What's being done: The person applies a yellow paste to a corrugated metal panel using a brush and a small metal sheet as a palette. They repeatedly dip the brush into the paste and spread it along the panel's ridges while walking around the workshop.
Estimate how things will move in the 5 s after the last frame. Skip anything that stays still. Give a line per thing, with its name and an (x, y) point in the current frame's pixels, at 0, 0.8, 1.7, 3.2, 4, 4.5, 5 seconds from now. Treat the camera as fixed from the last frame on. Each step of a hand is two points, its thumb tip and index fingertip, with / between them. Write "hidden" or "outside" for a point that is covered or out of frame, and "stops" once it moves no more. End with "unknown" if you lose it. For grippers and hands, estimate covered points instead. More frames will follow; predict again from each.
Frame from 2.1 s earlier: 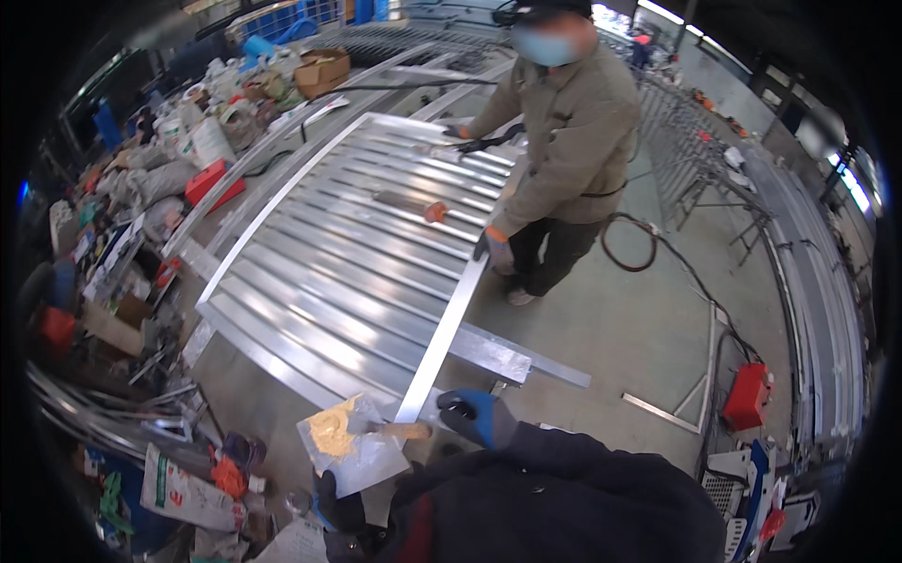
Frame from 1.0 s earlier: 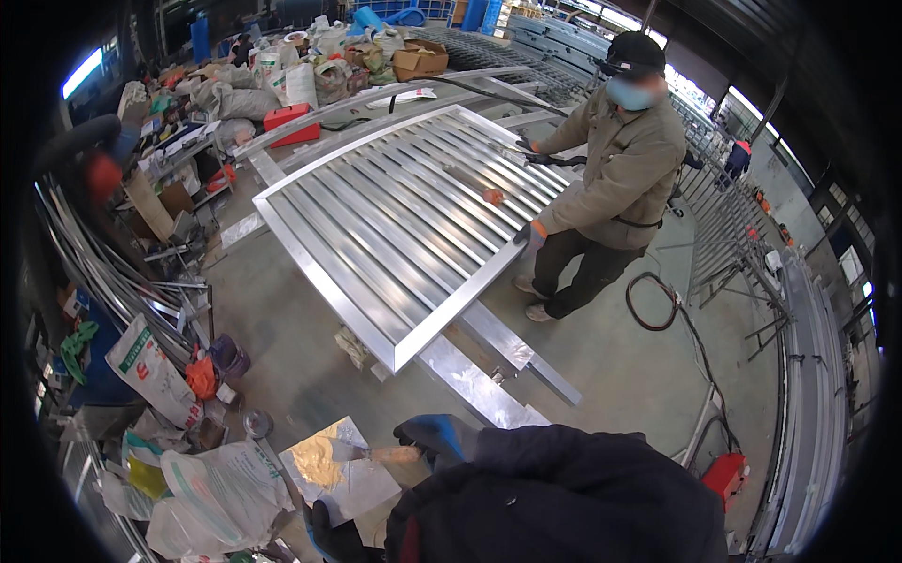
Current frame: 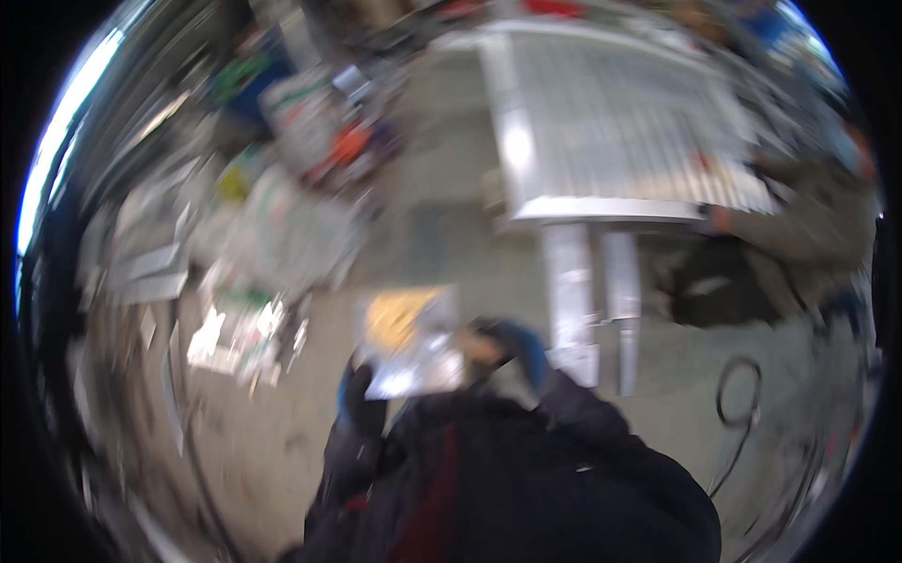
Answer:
square metal sheet with yellow paste: (411, 342) (399, 347) (303, 454) (329, 353) (241, 422) (196, 436) (146, 404)
putty knife with wooden handle: (458, 341) (432, 330) (318, 432) (364, 309) (237, 399) (186, 417) (138, 385)
left hand: (362, 371)/(376, 337) (382, 378)/(369, 362) (295, 478)/(290, 458) (304, 382)/(304, 361) (236, 446)/(237, 430) (196, 458)/(199, 448) (146, 423)/(147, 414)
right hand: (482, 356)/(478, 324) (448, 338)/(444, 336) (328, 438)/(313, 423) (379, 314)/(361, 299) (245, 402)/(235, 390) (188, 421)/(185, 412) (137, 384)/(139, 381)

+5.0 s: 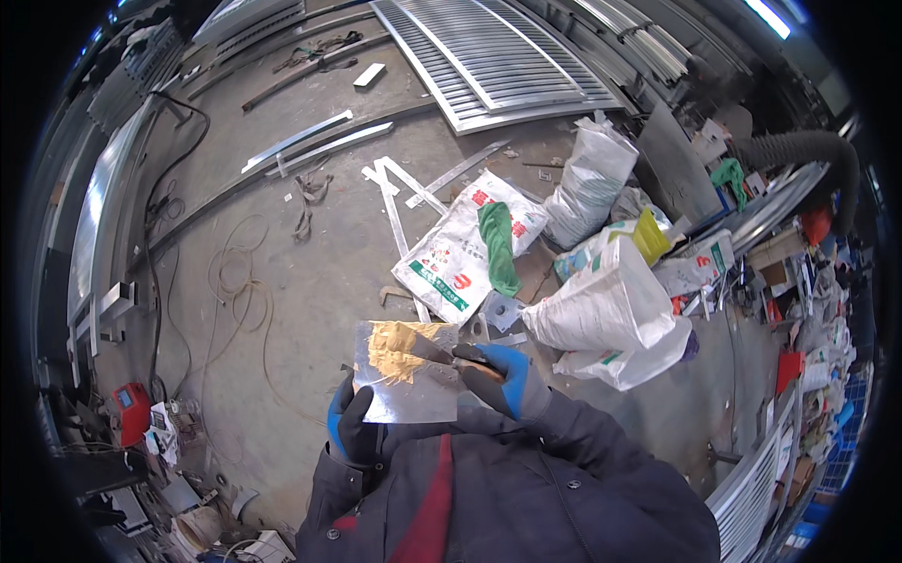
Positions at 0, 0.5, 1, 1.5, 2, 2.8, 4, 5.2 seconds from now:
square metal sheet with yellow paste: (406, 372) (361, 203) (275, 102) (271, 56) (283, 21) outside outside outside
putty knife with wooden handle: (454, 360) (394, 188) (298, 82) (288, 37) (296, 7) outside outside outside
left hand: (367, 395)/(375, 367) (323, 210)/(335, 203) (252, 109)/(262, 109) (253, 60)/(258, 61) (270, 26)/(272, 27) outside outside outside
right hand: (466, 377)/(460, 354) (397, 188)/(400, 185) (302, 76)/(305, 82) (290, 33)/(293, 38) (297, 4)/(299, 7) outside outside outside

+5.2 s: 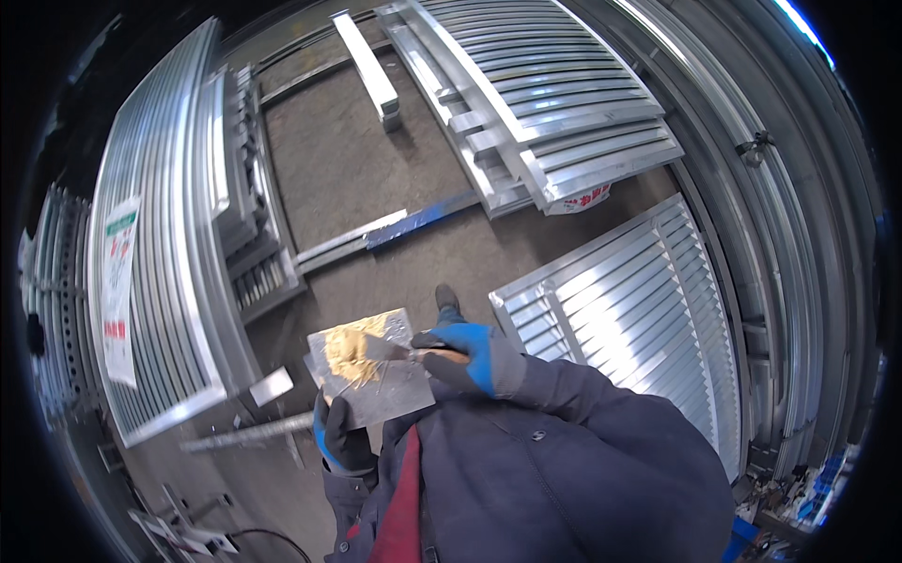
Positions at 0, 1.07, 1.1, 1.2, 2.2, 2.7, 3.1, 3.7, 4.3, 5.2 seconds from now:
square metal sheet with yellow paste: (369, 367) (351, 22) (345, 19) (328, 10) outside outside outside outside outside outside
putty knife with wooden handle: (411, 353) (376, 15) (369, 9) outside outside outside outside outside outside outside
left hand: (335, 400)/(331, 370) (330, 24)/(340, 28) (323, 20)/(332, 23) (307, 11)/(315, 14) outside outside outside outside outside outside
right hand: (427, 362)/(419, 338) (381, 12)/(384, 17) (372, 6)/(375, 11) outside outside outside outside outside outside outside

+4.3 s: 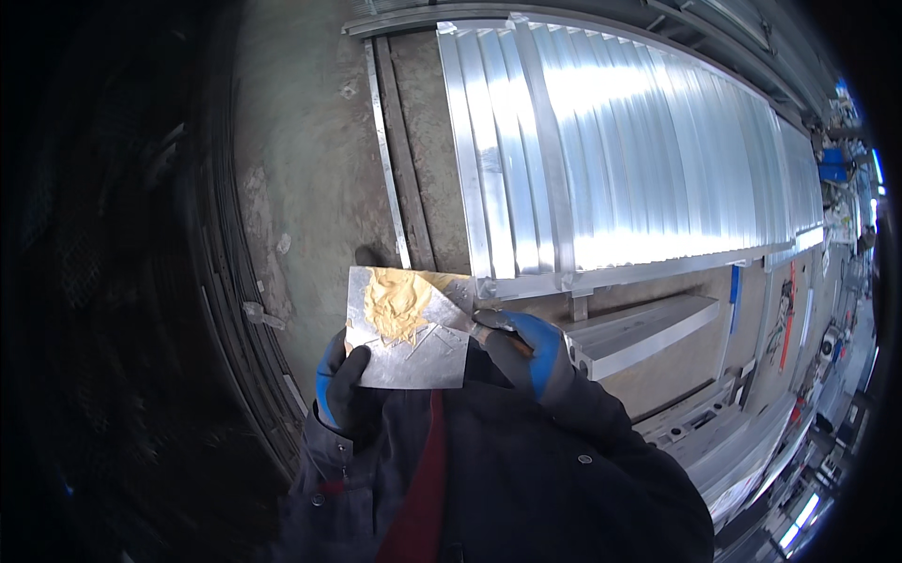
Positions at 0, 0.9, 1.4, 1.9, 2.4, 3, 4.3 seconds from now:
square metal sheet with yellow paste: (409, 328) (345, 198) (478, 243) (499, 249) (513, 264) (513, 278) (363, 307)
putty knife with wooden handle: (475, 328) (391, 215) (533, 265) (555, 272) (575, 287) (574, 306) (418, 316)
left hand: (361, 351)/(367, 318) (297, 198)/(317, 183) (429, 240)/(442, 223) (451, 248)/(460, 225) (477, 256)/(488, 233) (477, 275)/(485, 250) (309, 327)/(321, 292)
right hand: (483, 340)/(481, 317) (402, 227)/(406, 209) (541, 279)/(543, 262) (564, 287)/(563, 269) (581, 302)/(583, 280) (582, 324)/(583, 300) (489, 281)/(491, 270)

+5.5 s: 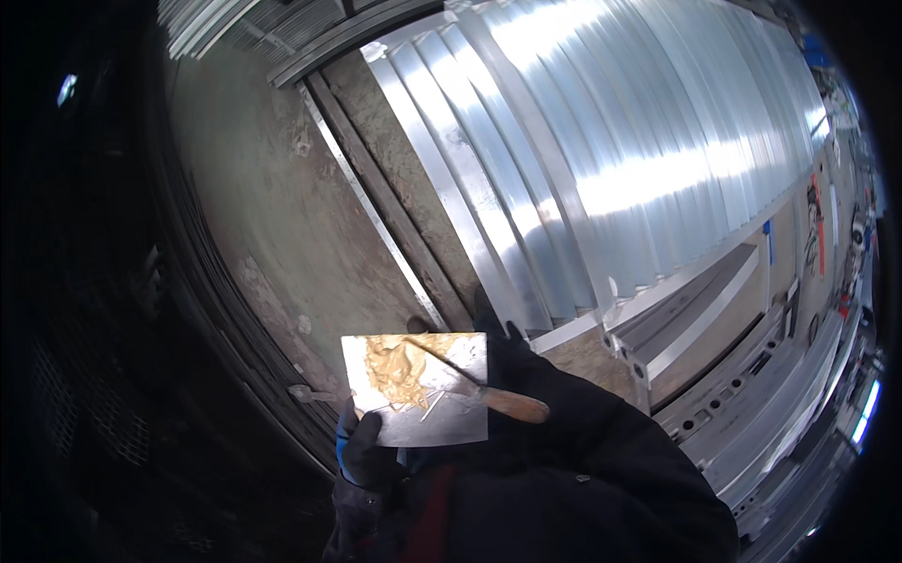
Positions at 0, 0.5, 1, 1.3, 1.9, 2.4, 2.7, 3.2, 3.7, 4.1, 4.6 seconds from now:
square metal sheet with yellow paste: (419, 388) (396, 369) (410, 314) (430, 291) (428, 250) (432, 222) (425, 209) (424, 208) (391, 260) (399, 291) (351, 301)
putty knife with wooden handle: (482, 393) (458, 399) (475, 350) (501, 322) (505, 280) (522, 250) (514, 225) (508, 217) (466, 269) (468, 321) (419, 330)
left hand: (375, 421)/(378, 379) (339, 386)/(349, 340) (351, 325)/(362, 283) (353, 306)/(368, 272) (345, 272)/(367, 247) (342, 256)/(367, 231) (343, 250)/(367, 222) (354, 259)/(375, 228) (318, 306)/(332, 270) (317, 321)/(334, 286) (286, 321)/(301, 294)
right hand: (484, 321)/(477, 321) (512, 308)/(495, 305) (509, 290)/(491, 288) (512, 287)/(493, 289) (510, 286)/(491, 291) (507, 288)/(488, 296) (506, 285)/(488, 295) (530, 294)/(514, 307) (513, 302)/(497, 313) (509, 304)/(492, 314) (458, 361)/(480, 326)

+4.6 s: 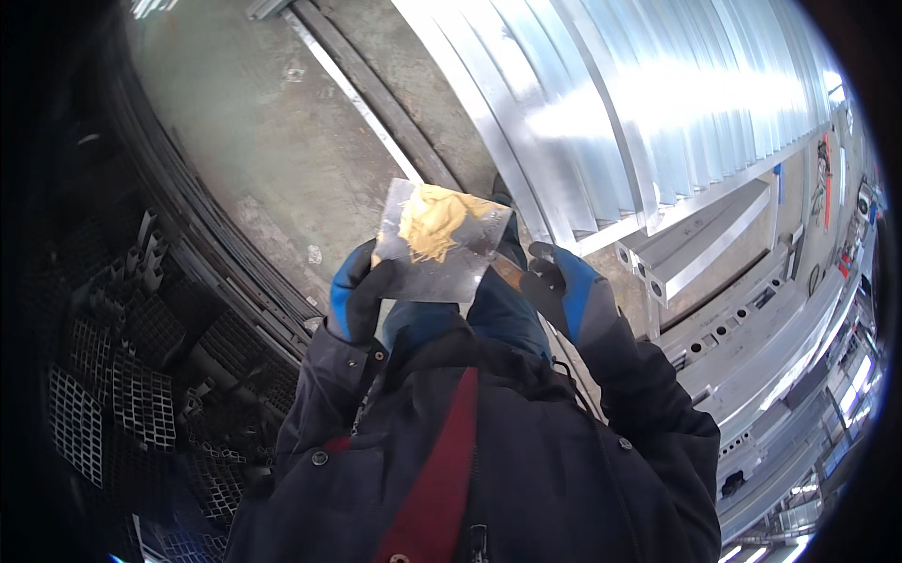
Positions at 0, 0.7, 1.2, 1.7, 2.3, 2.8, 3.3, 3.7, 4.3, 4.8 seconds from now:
square metal sheet with yellow paste: (438, 241) (380, 290) (375, 267) (417, 213) (387, 199) (373, 163) (393, 207) (400, 230) stops
putty knife with wooden handle: (495, 259) (430, 319) (449, 295) (511, 250) (474, 229) (476, 208) (493, 149) (495, 143) (493, 145) (489, 137)
left hand: (385, 264)/(391, 239) (331, 309)/(342, 276) (325, 292)/(337, 255) (365, 245)/(379, 210) (341, 218)/(353, 195) (333, 183)/(346, 164) (359, 221)/(368, 208) (370, 243)/(378, 231) stops
right hand: (528, 282)/(539, 254) (442, 350)/(454, 317) (498, 338)/(471, 307) (539, 270)/(520, 270) (482, 239)/(473, 229) (485, 225)/(484, 208) (492, 164)/(501, 147) (495, 155)/(502, 140) (492, 157)/(502, 144) (487, 149)/(495, 136)

